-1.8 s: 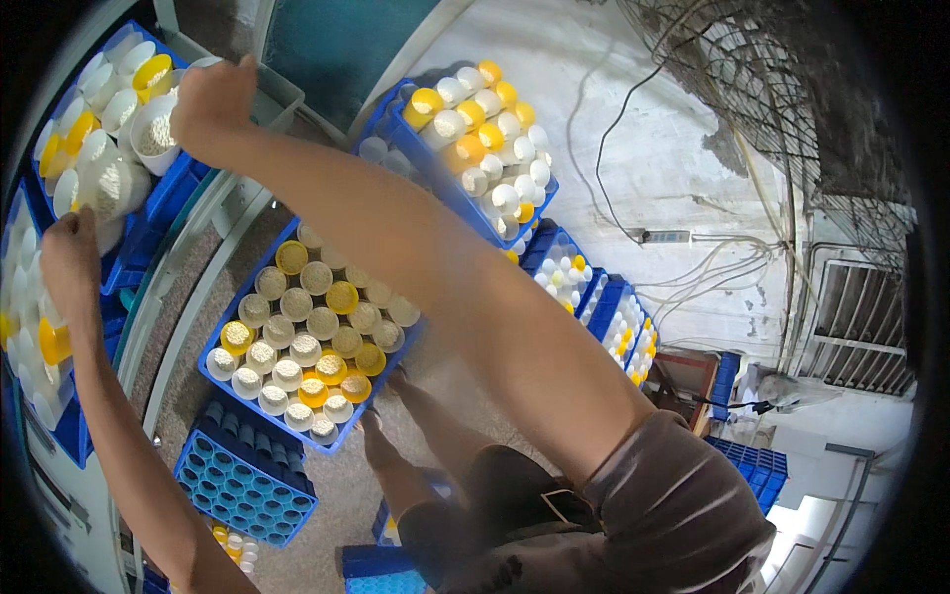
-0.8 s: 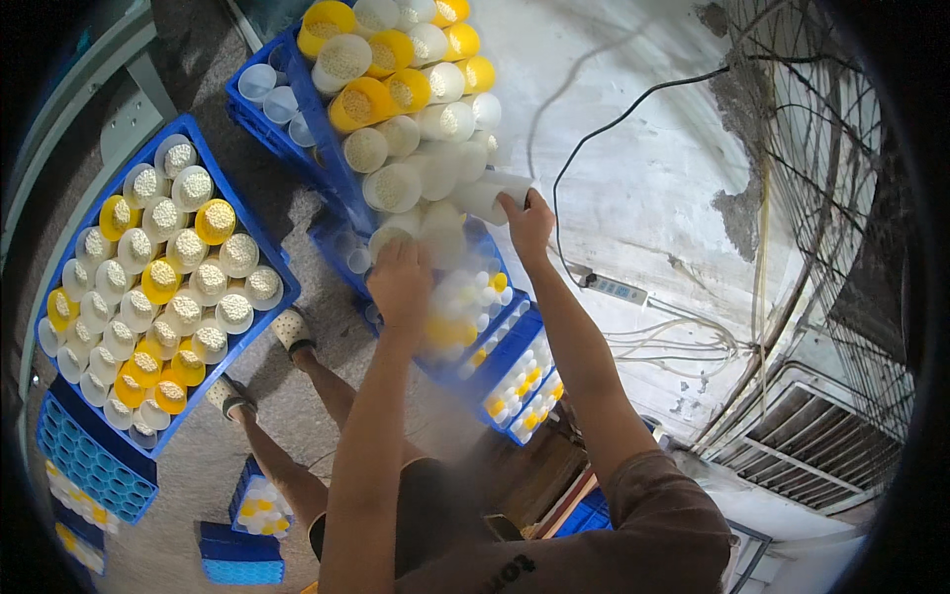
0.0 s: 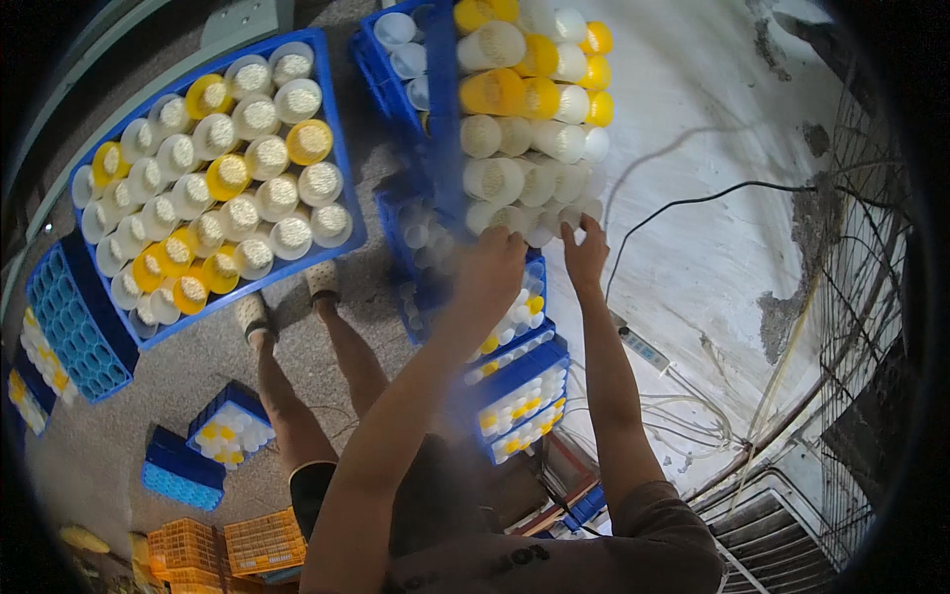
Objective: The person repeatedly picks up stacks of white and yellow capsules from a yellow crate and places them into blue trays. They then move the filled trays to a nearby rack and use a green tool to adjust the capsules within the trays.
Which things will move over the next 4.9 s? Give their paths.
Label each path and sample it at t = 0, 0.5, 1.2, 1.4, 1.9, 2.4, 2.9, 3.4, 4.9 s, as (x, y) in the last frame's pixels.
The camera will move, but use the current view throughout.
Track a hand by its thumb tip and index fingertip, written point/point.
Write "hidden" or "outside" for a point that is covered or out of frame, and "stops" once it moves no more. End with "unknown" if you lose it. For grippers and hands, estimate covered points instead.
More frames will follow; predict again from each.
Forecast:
left hand: (505, 256)/(505, 248) (253, 298)/(224, 270) (273, 326)/(231, 276) unknown
right hand: (565, 223)/(580, 216) (372, 288)/(372, 250) (323, 305)/(321, 250) (324, 310)/(322, 253) (320, 311)/(320, 252) (318, 305)/(317, 252) (321, 301)/(317, 253) (316, 306)/(323, 257) (322, 237)/(326, 242)

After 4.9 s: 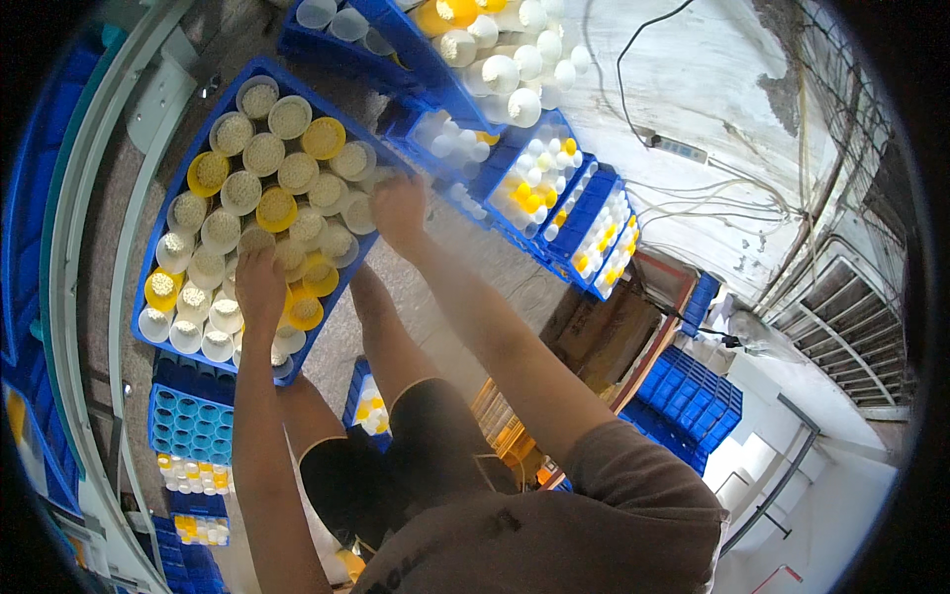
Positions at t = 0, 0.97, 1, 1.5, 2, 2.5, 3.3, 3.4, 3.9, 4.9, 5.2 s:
white cup with pellets: (382, 184) (492, 43) (491, 43) (500, 49) (533, 56) (492, 46) (487, 47) (487, 47) hidden hidden hidden
bunch of translucent cups with pellets: hidden hidden hidden (262, 126) (262, 126) (262, 126) (264, 124) (265, 122) (289, 119) outside outside
bunch of yellow and white cups: hidden hidden hidden (326, 163) (326, 163) (326, 163) (329, 161) (329, 161) (416, 166) outside outside
left hand: (276, 263)/(271, 252) (274, 257)/(271, 251) (274, 257)/(271, 251) (274, 260)/(270, 252) (274, 260)/(270, 250) (274, 262)/(274, 250) (264, 136)/(266, 136) (267, 137)/(269, 137) (283, 126)/(288, 112) outside outside
right hand: (378, 197)/(383, 199) (488, 39)/(505, 36) (487, 38)/(504, 37) (492, 46)/(503, 45) (546, 52)/(557, 50) (498, 43)/(513, 35) (317, 172)/(326, 155) (320, 170)/(328, 156) (440, 183)/(443, 165) outside outside

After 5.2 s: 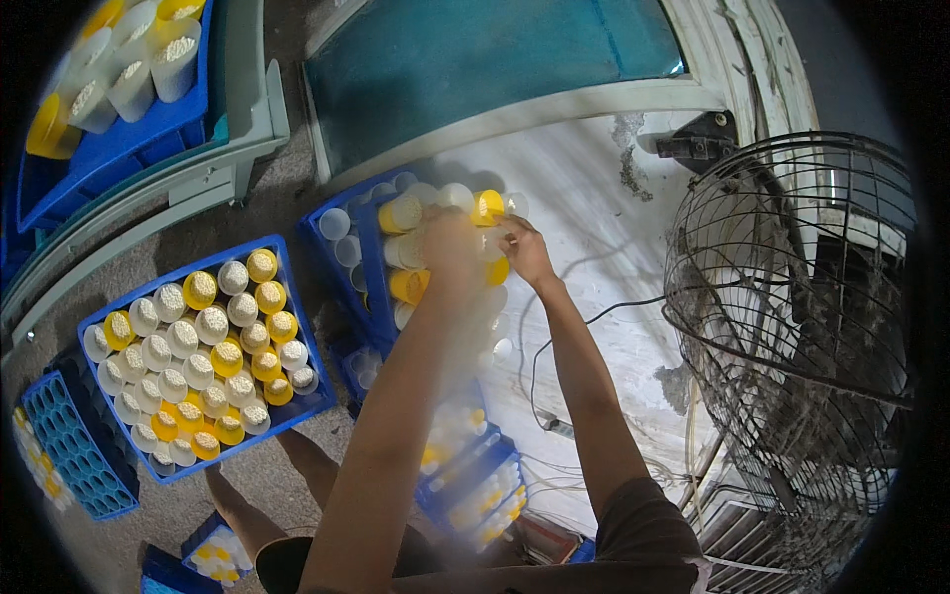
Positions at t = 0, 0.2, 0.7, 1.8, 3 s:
left hand: (460, 231)/(458, 231) (464, 245)/(465, 229) (469, 268)/(469, 250) (278, 462)/(271, 440) (221, 524)/(214, 509)
right hand: (501, 241)/(497, 217) (503, 241)/(496, 215) (505, 242)/(504, 211) (405, 268)/(432, 216) (357, 470)/(363, 457)

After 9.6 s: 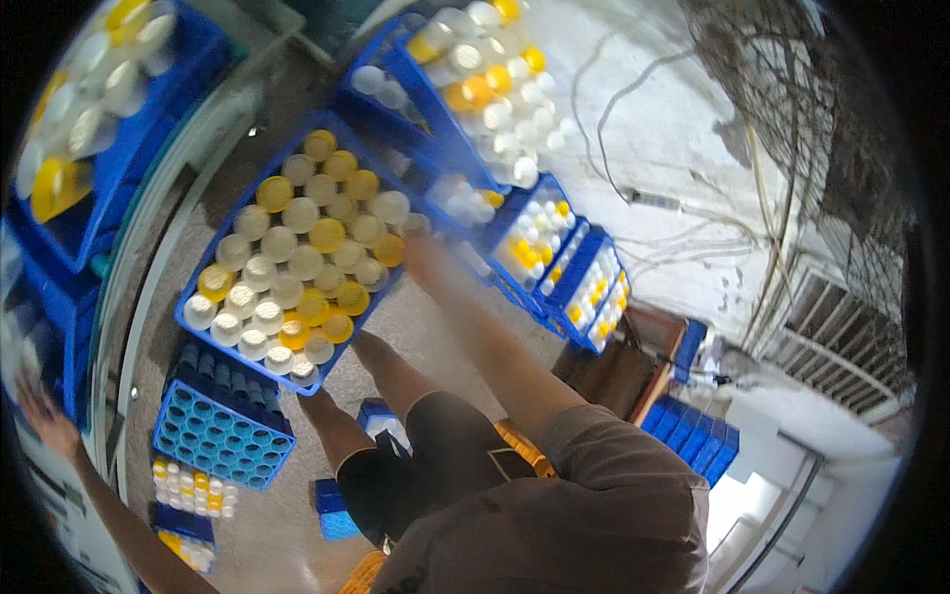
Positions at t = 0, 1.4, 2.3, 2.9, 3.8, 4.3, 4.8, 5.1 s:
bunch of white cups with pellets: hidden hidden (308, 157) (320, 162) (312, 182) hidden hidden hidden
bunch of white cups with pellets: hidden hidden (381, 193) (366, 195) (350, 177) hidden hidden hidden
large bunch of white and yellow cups: (89, 116) (89, 116) (89, 116) (89, 116) (89, 116) (89, 116) (89, 116) (89, 87)

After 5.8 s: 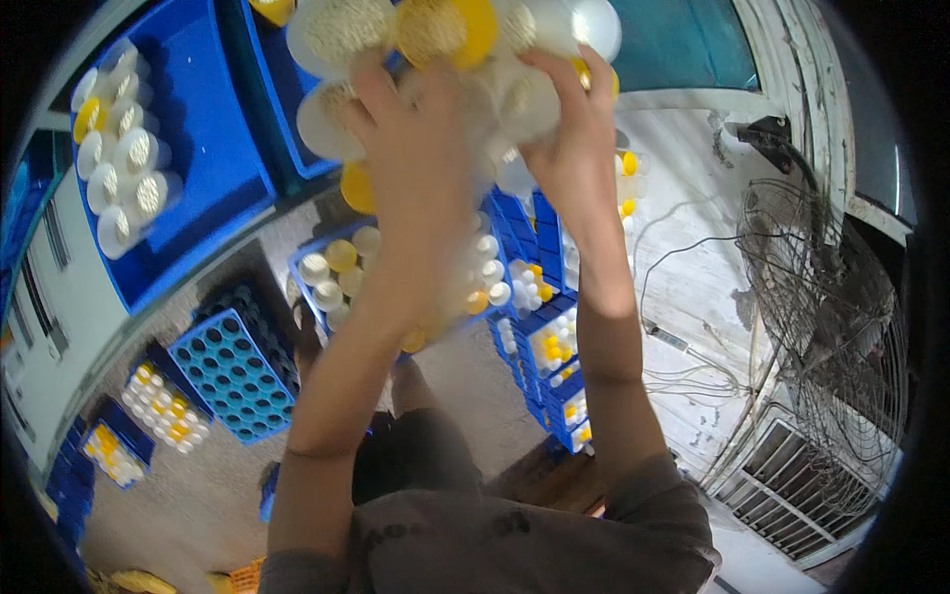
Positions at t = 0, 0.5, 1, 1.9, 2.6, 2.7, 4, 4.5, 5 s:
large bunch of white and yellow cups: (453, 89) (464, 285) (458, 284) stops
bunch of white cups and one yellow cup: hidden hidden hidden outside (415, 277) (409, 274) (346, 301) hidden hidden
bunch of white cups with pellets: hidden hidden hidden outside (503, 234) (496, 231) (360, 289) hidden hidden
bunch of four white cups: (131, 193) (131, 193) (131, 193) (131, 193) (131, 193) (131, 193) (131, 193) (137, 189) (109, 280)
bunch of white cups and one yellow cup: (110, 111) (110, 111) (110, 111) (110, 111) (110, 111) (110, 111) (110, 111) (110, 111) (121, 147)
left hand: (429, 145)/(451, 67) (455, 320)/(449, 287) (463, 321)/(457, 286) outside (414, 299)/(421, 278) (409, 286)/(413, 269) (288, 284)/(281, 270) (139, 190)/(140, 185) (128, 321)/(115, 292)
right hand: (528, 133)/(526, 63) (495, 300)/(484, 271) (492, 295)/(475, 277) outside (534, 243)/(522, 231) (520, 236)/(509, 224) (355, 520)/(431, 540) (86, 161)/(63, 168) (119, 126)/(113, 136)

